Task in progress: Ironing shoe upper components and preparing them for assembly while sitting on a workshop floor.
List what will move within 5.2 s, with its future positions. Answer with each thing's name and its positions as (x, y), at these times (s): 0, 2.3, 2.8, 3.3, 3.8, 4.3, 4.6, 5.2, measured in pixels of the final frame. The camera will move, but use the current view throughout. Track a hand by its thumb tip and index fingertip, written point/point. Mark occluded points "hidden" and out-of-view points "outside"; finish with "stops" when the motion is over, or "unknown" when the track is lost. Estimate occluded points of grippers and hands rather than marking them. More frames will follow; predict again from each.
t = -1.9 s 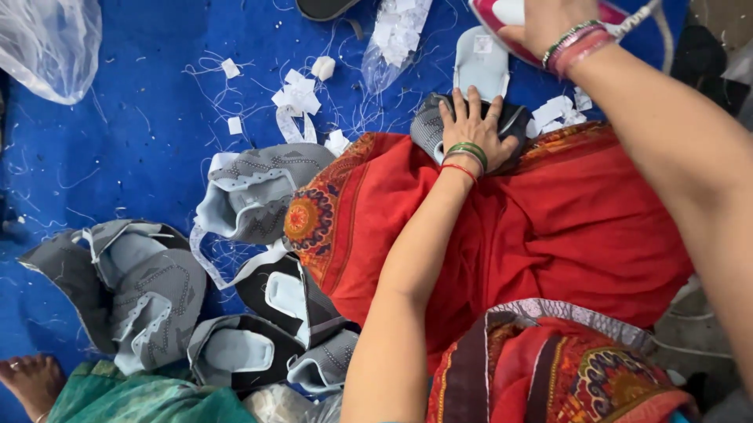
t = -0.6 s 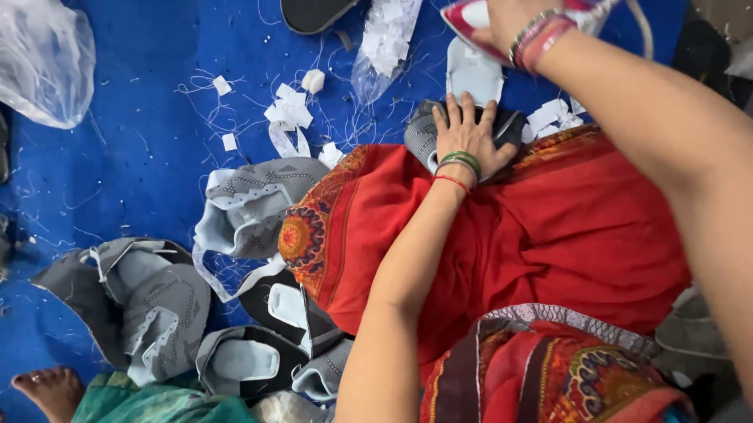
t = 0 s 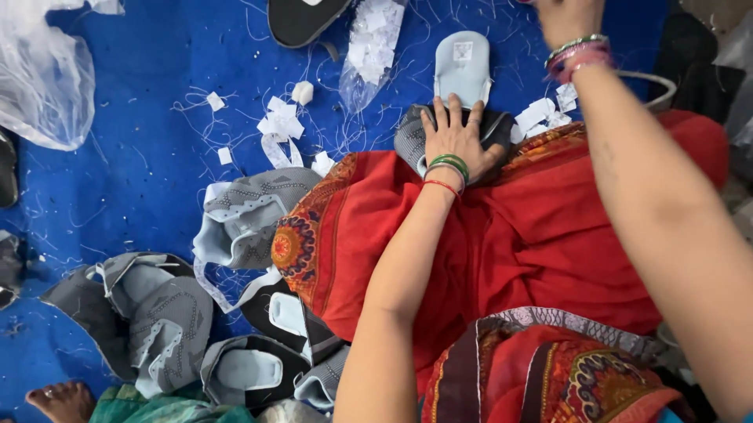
grey shoe upper with pale blue tongue: (249, 219) (227, 226) (377, 167) (510, 114) (499, 97) (486, 121) (465, 129) (470, 121)
small clear bag of white labels: (371, 49) (371, 49) (371, 49) (371, 49) (371, 49) (371, 49) (371, 49) (393, 31)
left hand: (499, 146)/(478, 101) (257, 239)/(211, 221) (190, 155)/(182, 161) (493, 105)/(482, 91) (491, 103)/(479, 78) (476, 82)/(462, 81) (336, 85)/(340, 75) (385, 61)/(373, 56)

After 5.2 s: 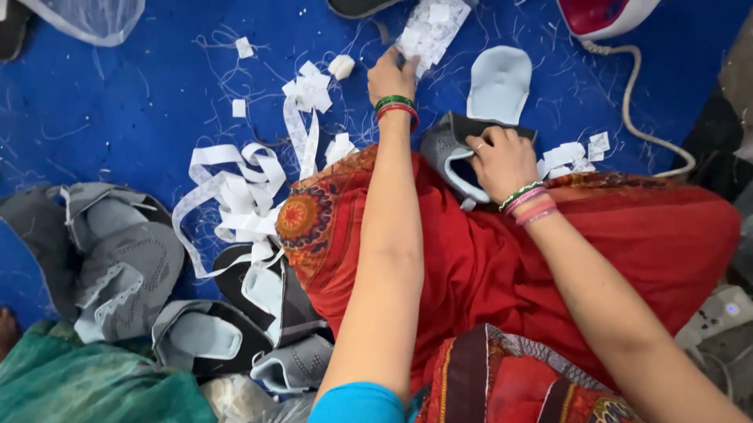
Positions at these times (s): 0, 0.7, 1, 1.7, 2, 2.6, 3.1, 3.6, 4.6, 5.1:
pink and white electric iron: (602, 14) (602, 14) (602, 14) (602, 14) (602, 14) (602, 14) (558, 59) (561, 74) (553, 117) (542, 101)
grey shoe upper with pale blue tongue: (480, 139) (482, 134) (483, 138) (481, 154) (483, 154) (477, 158) (472, 162) (472, 156) stops
small clear bag of white labels: (428, 33) (421, 41) (413, 54) stops
left hand: (412, 59)/(402, 51) (392, 78)/(379, 69) (422, 60)/(424, 58) (498, 78)/(514, 67) (497, 83)/(516, 68) (474, 121)/(494, 91) (475, 121)/(492, 92) (516, 185)/(510, 145) (514, 188)/(515, 147) (513, 191)/(516, 147)
right hand: (473, 157)/(470, 143) (475, 150)/(472, 137) (467, 158)/(472, 144) (479, 158)/(515, 96) (478, 159)/(508, 96) (554, 78)/(602, 55) (537, 64)/(572, 37) (516, 82)/(555, 58) (521, 116)/(555, 89) (509, 99)/(549, 78)

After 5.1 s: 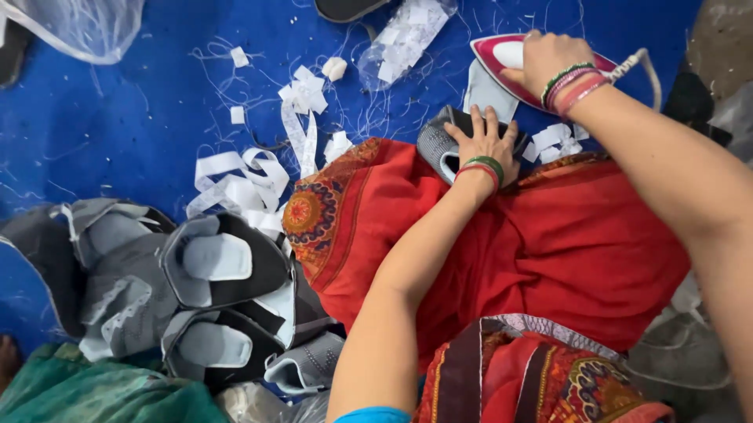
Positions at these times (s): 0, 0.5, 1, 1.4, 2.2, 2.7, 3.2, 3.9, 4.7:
pink and white electric iron: (535, 71) (529, 57) (514, 64) (518, 58) (582, 1) stops
grey shoe upper with pale blue tongue: (473, 132) (475, 133) (474, 137) (474, 131) (478, 134) (470, 137) (472, 121) (498, 142) hidden
left hand: (515, 164)/(513, 121) (515, 168)/(513, 126) (516, 169)/(513, 125) (515, 168)/(512, 123) (517, 170)/(511, 125) (512, 173)/(507, 128) (499, 156)/(502, 122) (495, 163)/(502, 126) unknown
right hand: (502, 74)/(540, 48) (496, 61)/(530, 35) (484, 63)/(521, 39) (494, 52)/(530, 26) (593, 42)/(620, 28) (485, 80)/(489, 72) (504, 126)/(497, 116) (530, 182)/(528, 173) (500, 199)/(488, 193)

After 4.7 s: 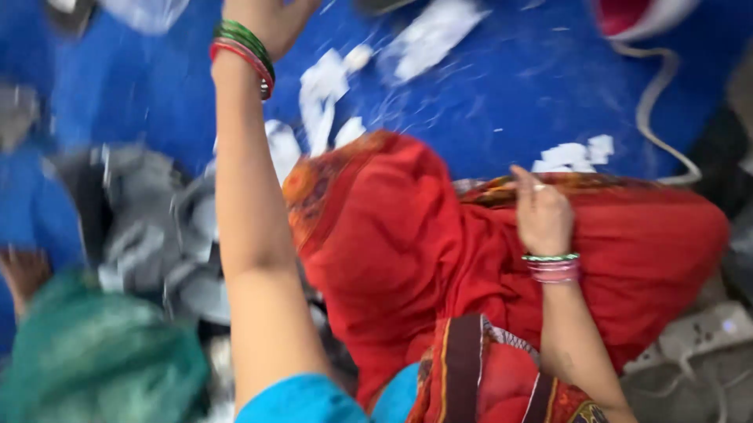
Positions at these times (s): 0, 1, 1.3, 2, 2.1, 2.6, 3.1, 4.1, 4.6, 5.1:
grey shoe upper with pale blue tongue: (200, 217) (378, 161) (479, 129) (531, 140) (510, 139) (511, 126) (503, 126) (480, 123) (494, 129) (502, 138)
small white square label: hidden hidden hidden hidden hidden hidden (633, 103) (631, 64) outside (557, 28)
right hand: (524, 181)/(515, 175) (498, 154)/(460, 124) (546, 95)/(519, 75) (487, 184)/(501, 154) (472, 190)/(487, 154) (621, 135)/(640, 128) (644, 95)/(654, 88) (638, 68)/(640, 65) outside unknown

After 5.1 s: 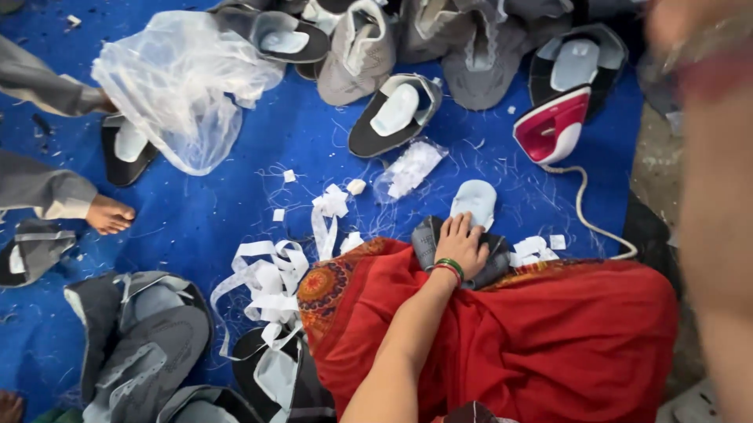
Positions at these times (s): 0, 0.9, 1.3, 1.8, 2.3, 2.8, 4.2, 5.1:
grey shoe upper with pale blue tongue: (465, 237) (473, 252) (467, 254) (464, 248) (473, 218) (466, 206) (449, 220) (460, 263)
small white square label: (480, 173) (487, 210) (479, 218) hidden hidden hidden (487, 195) (473, 220)
left hand: (485, 247)/(480, 228) (476, 251)/(471, 228) (478, 255)/(472, 233) (476, 251)/(469, 232) (483, 214)/(483, 206) (479, 204)/(479, 193) (454, 220)/(453, 207) (478, 245)/(470, 220)

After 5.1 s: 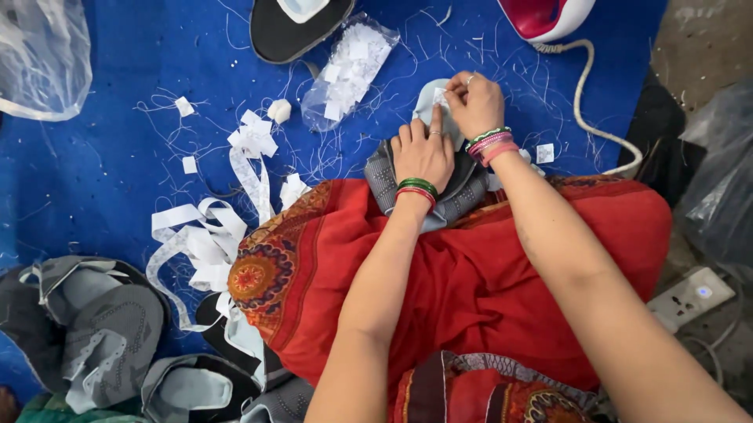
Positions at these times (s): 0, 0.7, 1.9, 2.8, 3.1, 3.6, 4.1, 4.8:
pink and white electric iron: (545, 19) (545, 19) (545, 19) (477, 65) (489, 78) (476, 90) (506, 70) (503, 94)
left hand: (447, 137)/(436, 103) (449, 135)/(436, 106) (452, 135)/(441, 95) (451, 141)/(440, 101) (483, 168)/(455, 129) (470, 201)/(453, 151) stops
right hand: (448, 92)/(451, 88) (457, 90)/(457, 85) (455, 97)/(451, 88) (459, 85)/(498, 64) (450, 94)/(481, 76) (443, 105)/(474, 87) (461, 93)/(496, 77) (465, 116)/(496, 96)

